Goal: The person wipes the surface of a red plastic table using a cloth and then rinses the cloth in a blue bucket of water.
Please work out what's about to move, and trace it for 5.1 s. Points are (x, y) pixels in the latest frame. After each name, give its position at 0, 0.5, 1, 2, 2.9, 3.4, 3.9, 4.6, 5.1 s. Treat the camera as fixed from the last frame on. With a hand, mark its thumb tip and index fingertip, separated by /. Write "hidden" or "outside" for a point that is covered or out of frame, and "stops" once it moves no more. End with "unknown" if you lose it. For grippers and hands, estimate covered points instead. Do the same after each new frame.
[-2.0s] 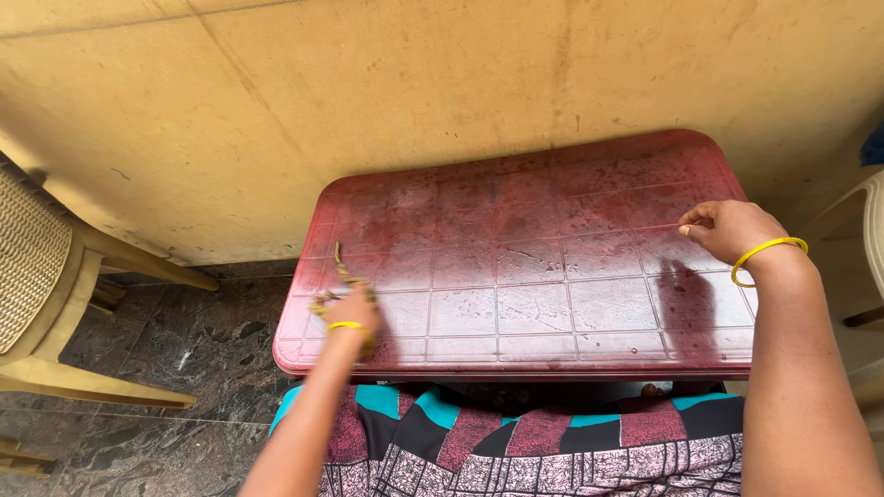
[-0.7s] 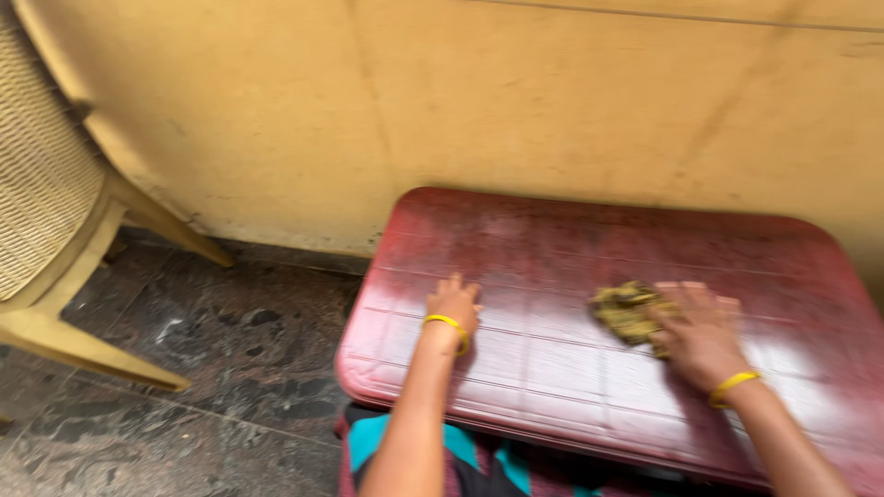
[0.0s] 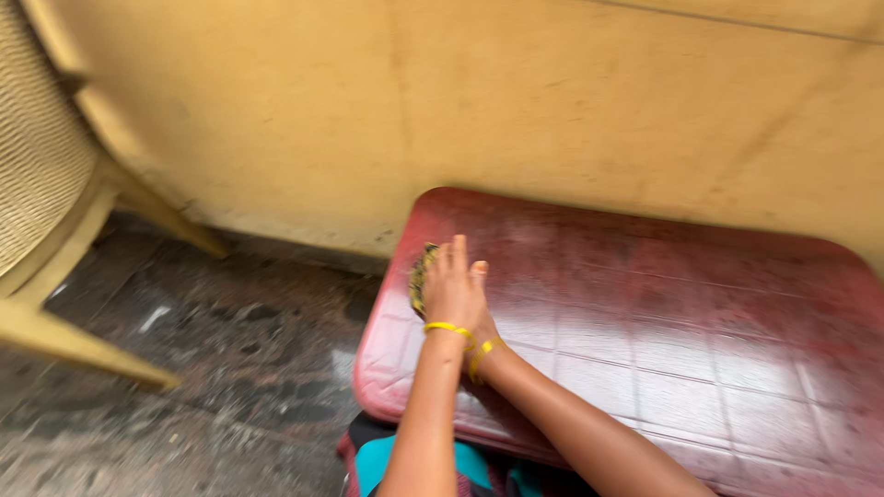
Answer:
yellow and black patterned cloth: (424, 280) (754, 263) outside (742, 349) (479, 336) (814, 349) (794, 434) (613, 336) (584, 296)
left hand: (480, 264)/(456, 234) (511, 323)/(503, 287) (508, 329)/(497, 293) (510, 327)/(502, 296) (476, 275)/(463, 258) (512, 321)/(508, 295) (507, 325)/(507, 297) (541, 306)/(539, 280) (580, 324)/(569, 303)
right hand: (433, 328)/(435, 296) (763, 298)/(790, 285) outside outside (452, 377)/(444, 361) (865, 392)/(855, 368) (736, 471)/(725, 453) (754, 334)/(760, 311) (770, 335)/(779, 321)

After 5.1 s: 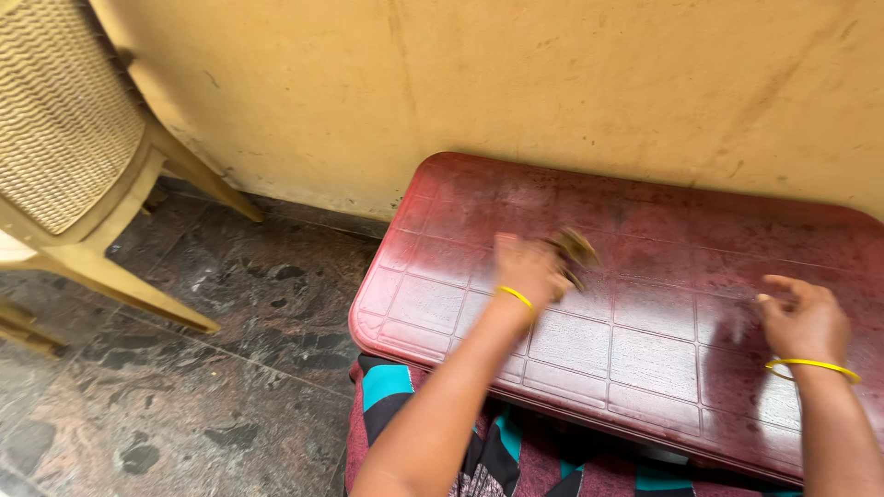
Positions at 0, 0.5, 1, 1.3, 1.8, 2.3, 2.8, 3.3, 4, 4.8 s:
yellow and black patterned cloth: (570, 255) (417, 257) (553, 310) (688, 347) (500, 271) (618, 205) outside (414, 245) (800, 402) (708, 314)
left hand: (564, 282)/(558, 262) (418, 267)/(397, 253) (562, 322)/(554, 327) (692, 337)/(688, 326) (514, 291)/(491, 264) (681, 233)/(649, 208) (841, 467)/(865, 439) (437, 277)/(420, 253) (823, 450)/(854, 441) (521, 292)/(525, 263)
right hand: (760, 299)/(772, 286) (821, 300)/(826, 290) (829, 315)/(831, 307) (825, 322)/(828, 312) (825, 325)/(831, 312) outside outside outside outside (630, 342)/(627, 333)

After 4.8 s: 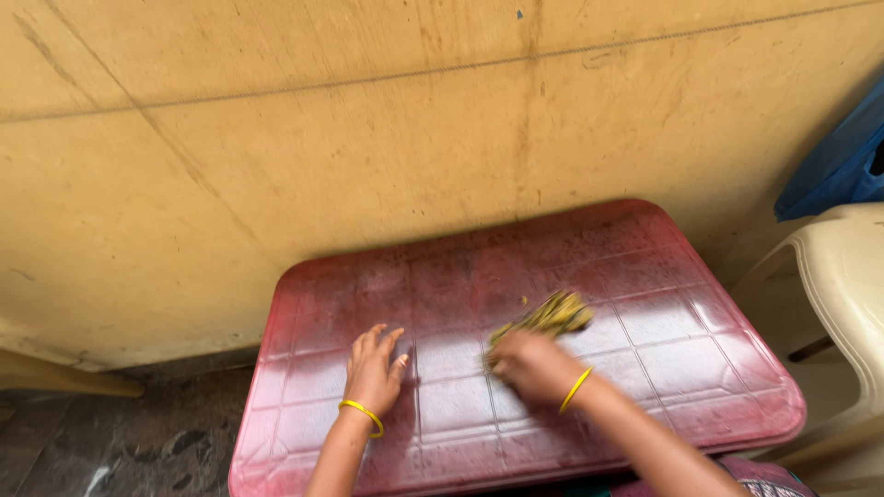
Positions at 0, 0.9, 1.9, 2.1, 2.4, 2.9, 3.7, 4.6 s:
yellow and black patterned cloth: (546, 323) (671, 294) (535, 301) (642, 291) (693, 356) (348, 426) (496, 278) (338, 405)
left hand: (402, 361)/(397, 332) (406, 372)/(401, 334) (403, 373)/(398, 335) (403, 371)/(398, 333) (404, 371)/(398, 331) (360, 358)/(360, 338) (364, 345)/(362, 341) (328, 349)/(329, 336)
right hand: (498, 371)/(495, 364) (639, 337)/(632, 334) (559, 318)/(544, 303) (677, 321)/(661, 301) (693, 409)/(699, 374) (356, 464)/(345, 445) (488, 294)/(502, 270) (374, 425)/(353, 422)

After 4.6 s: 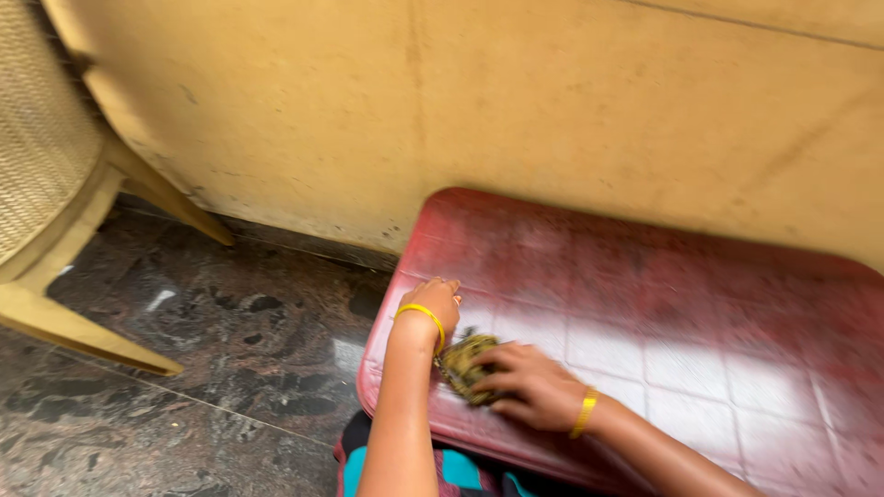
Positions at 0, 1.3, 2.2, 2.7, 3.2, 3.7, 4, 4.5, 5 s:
yellow and black patterned cloth: (468, 364) (631, 333) (531, 276) (482, 315) (490, 257) (426, 394) (627, 460) (561, 430) (511, 364)
left hand: (455, 298)/(455, 283) (465, 313)/(461, 297) (451, 297)/(454, 281) (420, 284)/(421, 268) (425, 281)/(423, 262) (420, 273)/(415, 247) (431, 275)/(429, 251) (458, 296)/(458, 266) (493, 409)/(495, 379)
right hand: (503, 403)/(481, 390) (717, 318)/(693, 301) (515, 302)/(504, 290) (499, 292)/(484, 280) (480, 252)/(488, 233) (455, 431)/(437, 417) (665, 492)/(636, 485) (633, 414)/(599, 383) (764, 389)/(754, 368)

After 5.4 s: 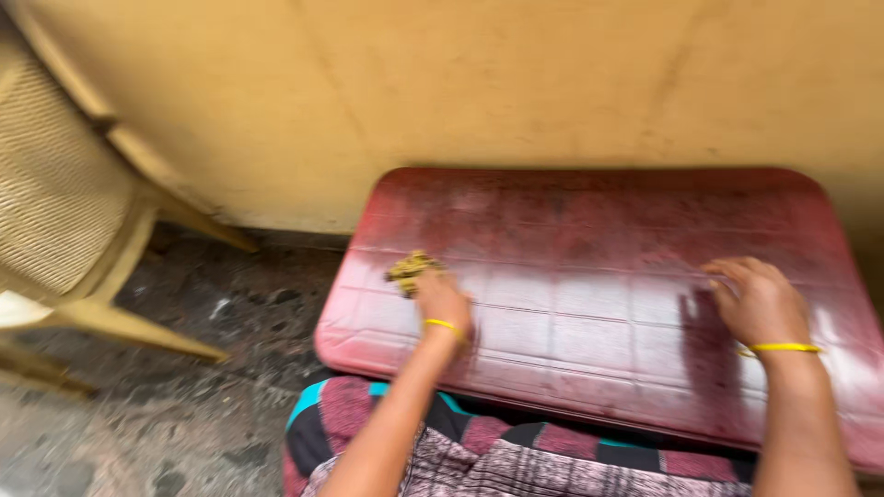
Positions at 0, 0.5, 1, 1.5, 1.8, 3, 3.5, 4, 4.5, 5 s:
yellow and black patterned cloth: (413, 272) (631, 297) (527, 251) (506, 189) (400, 208) (429, 334) (635, 311) (556, 272) (564, 313) (812, 295)
left hand: (470, 291)/(442, 273) (601, 279)/(615, 278) (583, 278)/(555, 251) (520, 225)/(516, 202) (420, 234)/(412, 211) (448, 350)/(447, 339) (634, 314)/(634, 298) (591, 325)/(590, 300) (505, 270)/(496, 241) (505, 272)/(495, 241)
right hand: (718, 283)/(712, 268) (763, 291)/(760, 277) (755, 289)/(751, 275) (742, 293)/(744, 280) (741, 293)/(741, 280) (719, 295)/(722, 281) (740, 294)/(737, 283) (723, 296)/(724, 284) (574, 356)/(558, 349) (847, 347)/(857, 327)

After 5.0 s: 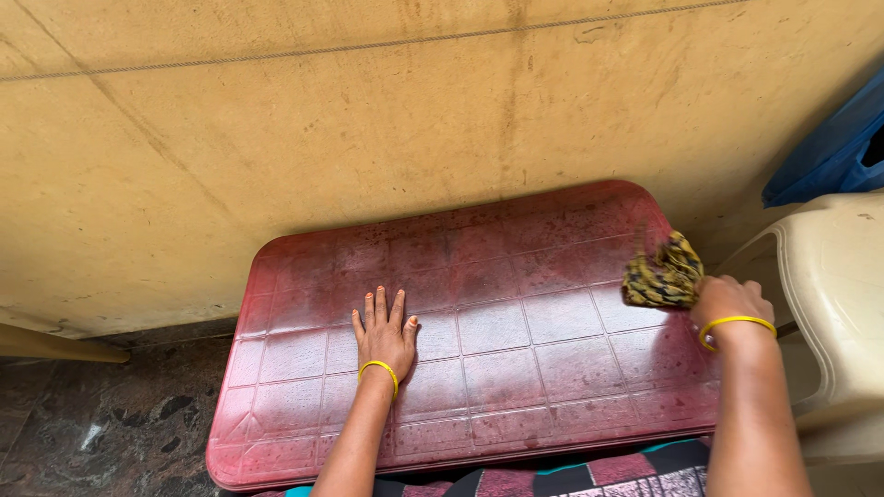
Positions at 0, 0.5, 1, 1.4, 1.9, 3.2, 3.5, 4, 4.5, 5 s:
yellow and black patterned cloth: (663, 273) (485, 373) (578, 285) (515, 253) (487, 208) (534, 237) (355, 310) (625, 280) (547, 350) (413, 357)
left hand: (415, 317)/(398, 289) (414, 317)/(397, 290) (416, 317)/(399, 290) (419, 315)/(402, 289) (419, 318)/(401, 290) (366, 314)/(352, 288) (340, 298)/(325, 280) (386, 336)/(379, 302) (388, 349)/(389, 312) (365, 316)/(364, 291)
right hand: (696, 311)/(698, 292) (488, 392)/(493, 392) (636, 270)/(639, 262) (495, 277)/(489, 277) (499, 239)/(506, 221) (520, 266)/(533, 251) (374, 342)/(358, 327) (639, 311)/(639, 299) (549, 395)/(542, 376) (450, 342)/(439, 329)

